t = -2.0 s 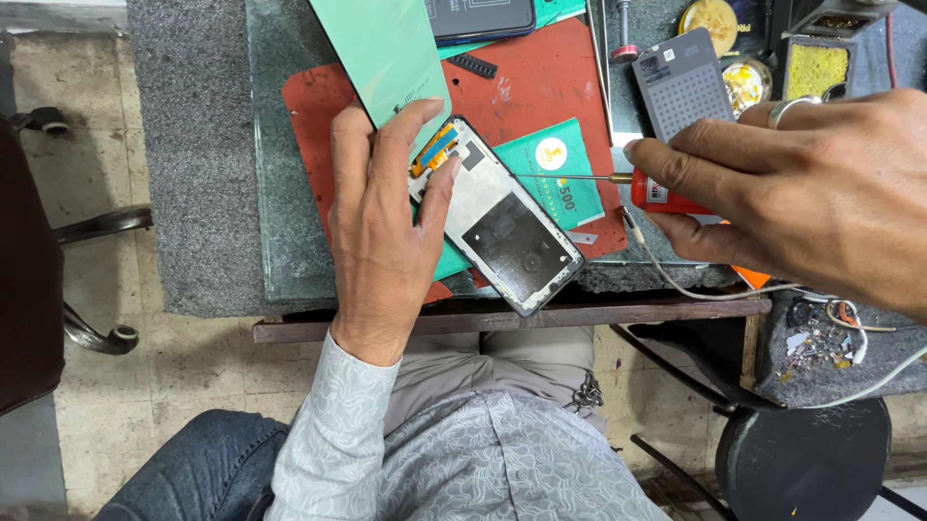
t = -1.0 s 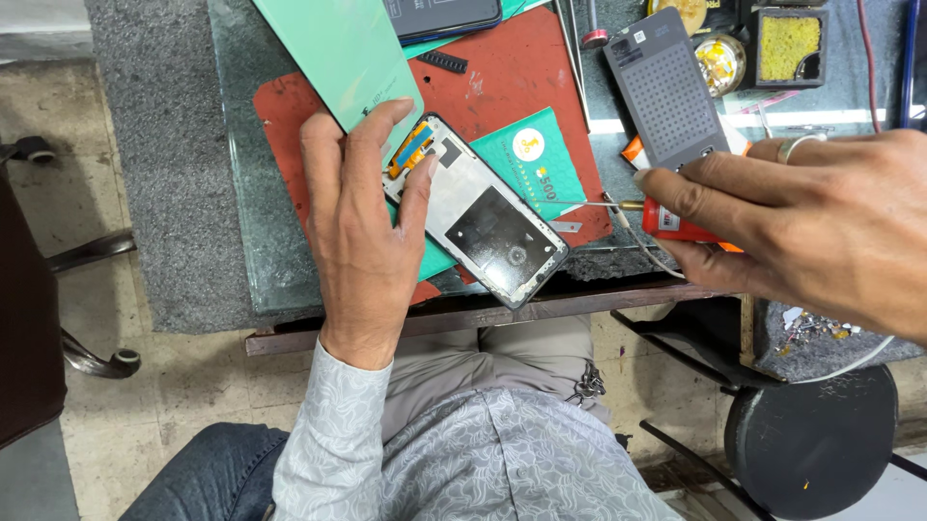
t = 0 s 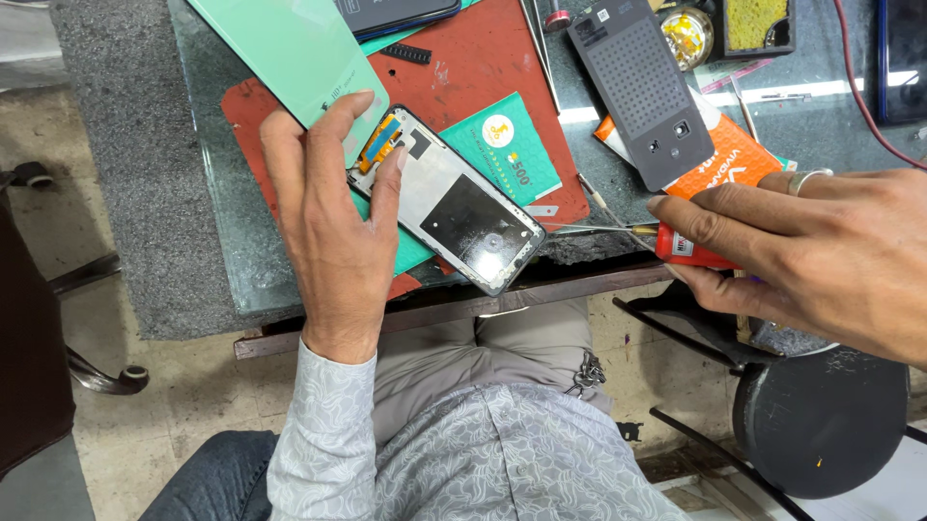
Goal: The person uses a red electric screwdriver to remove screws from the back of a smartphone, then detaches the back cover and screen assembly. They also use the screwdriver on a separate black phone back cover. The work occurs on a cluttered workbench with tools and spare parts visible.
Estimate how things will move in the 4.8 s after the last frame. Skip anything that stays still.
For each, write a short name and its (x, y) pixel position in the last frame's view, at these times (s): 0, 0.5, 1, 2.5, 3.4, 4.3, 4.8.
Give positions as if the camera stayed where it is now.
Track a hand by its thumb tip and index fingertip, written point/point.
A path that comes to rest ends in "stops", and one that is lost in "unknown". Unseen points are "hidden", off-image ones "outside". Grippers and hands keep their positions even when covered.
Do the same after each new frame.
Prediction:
red electric screwdriver: (692, 247) (700, 269) (689, 279) (586, 243) (541, 323) (643, 317) (601, 235)
phone screen panel with green backing: (294, 55) (296, 62) (294, 66) (476, 173) (449, 170) (449, 170) (454, 183)
opened smartphone body: (450, 203) (450, 204) (451, 204) (468, 237) (448, 224) (448, 224) (455, 230)
left hand: (399, 156)/(362, 109) (403, 157)/(363, 110) (404, 154)/(366, 109) (375, 178)/(384, 126) (455, 251)/(453, 219) (79, 276)/outside (482, 246)/(442, 135)
right hand: (702, 271)/(654, 189) (694, 301)/(657, 215) (681, 310)/(655, 236) (550, 233)/(585, 196) (538, 330)/(520, 275) (636, 310)/(625, 271) (616, 192)/(578, 179)

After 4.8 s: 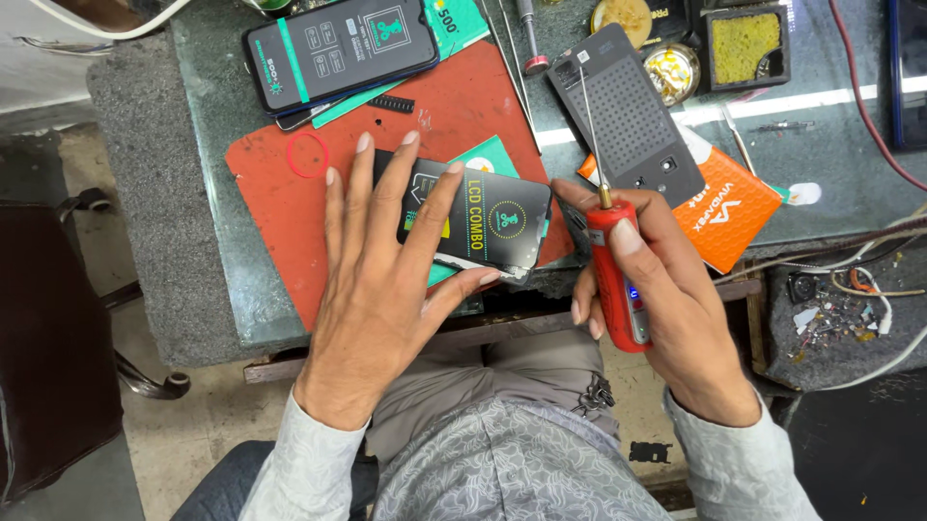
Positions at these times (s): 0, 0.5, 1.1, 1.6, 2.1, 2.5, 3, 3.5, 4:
red electric screwdriver: (617, 268) (657, 286) (628, 265) (629, 266) (626, 266) (648, 271) (676, 277) (678, 277) (658, 261)
phone screen panel with green backing: (463, 214) (464, 219) (336, 179) (323, 184) (329, 184) (332, 185) (315, 184) (222, 152) (234, 148)
opened smartphone body: (463, 263) (461, 244) (459, 222) (461, 224) (463, 224) (460, 221) stops
left hand: (492, 277)/(450, 168) (468, 271)/(446, 157) (369, 196)/(374, 190) (364, 197)/(356, 174) (367, 199)/(369, 196) (366, 198)/(370, 197) (360, 195)/(358, 180) (339, 219)/(204, 232) (348, 223)/(292, 185)
right hand: (632, 224)/(593, 208) (701, 236)/(621, 212) (607, 275)/(603, 204) (611, 284)/(605, 213) (604, 286)/(602, 213) (622, 299)/(624, 217) (652, 304)/(648, 222) (654, 305)/(648, 220) (634, 285)/(636, 207)

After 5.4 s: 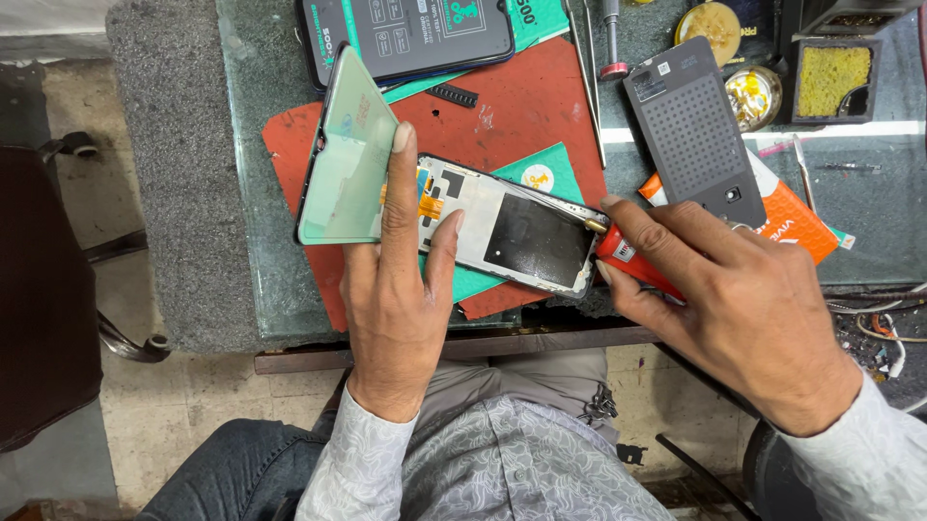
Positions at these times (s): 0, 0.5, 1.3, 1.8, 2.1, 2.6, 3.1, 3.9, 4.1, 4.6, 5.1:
red electric screwdriver: (632, 258) (645, 279) (619, 239) (632, 245) (581, 310) (560, 327) (564, 327) (536, 317) (525, 311) (617, 320) (697, 267)
phone screen panel with green backing: (352, 156) (354, 156) (365, 152) (341, 154) (342, 206) (349, 201) (343, 190) (341, 183) (338, 182) (462, 221) (547, 227)
opened smartphone body: (501, 229) (504, 227) (498, 222) (498, 219) (525, 229) (524, 232) (520, 230) (518, 230) (518, 231) (531, 235) (553, 284)
left hand: (460, 220)/(404, 151) (462, 220)/(406, 151) (465, 219)/(412, 148) (465, 215)/(393, 150) (466, 224)/(399, 161) (464, 222)/(404, 166) (465, 221)/(398, 165) (466, 220)/(390, 162) (466, 219)/(390, 164) (463, 246)/(460, 187) (541, 290)/(516, 285)
right hand: (612, 286)/(615, 203) (617, 299)/(627, 214) (590, 263)/(591, 183) (604, 261)/(609, 184) (556, 316)/(582, 242) (536, 329)/(567, 266) (537, 324)/(572, 265) (508, 319)/(542, 254) (499, 312)/(529, 247) (618, 338)/(627, 221) (644, 257)/(703, 176)

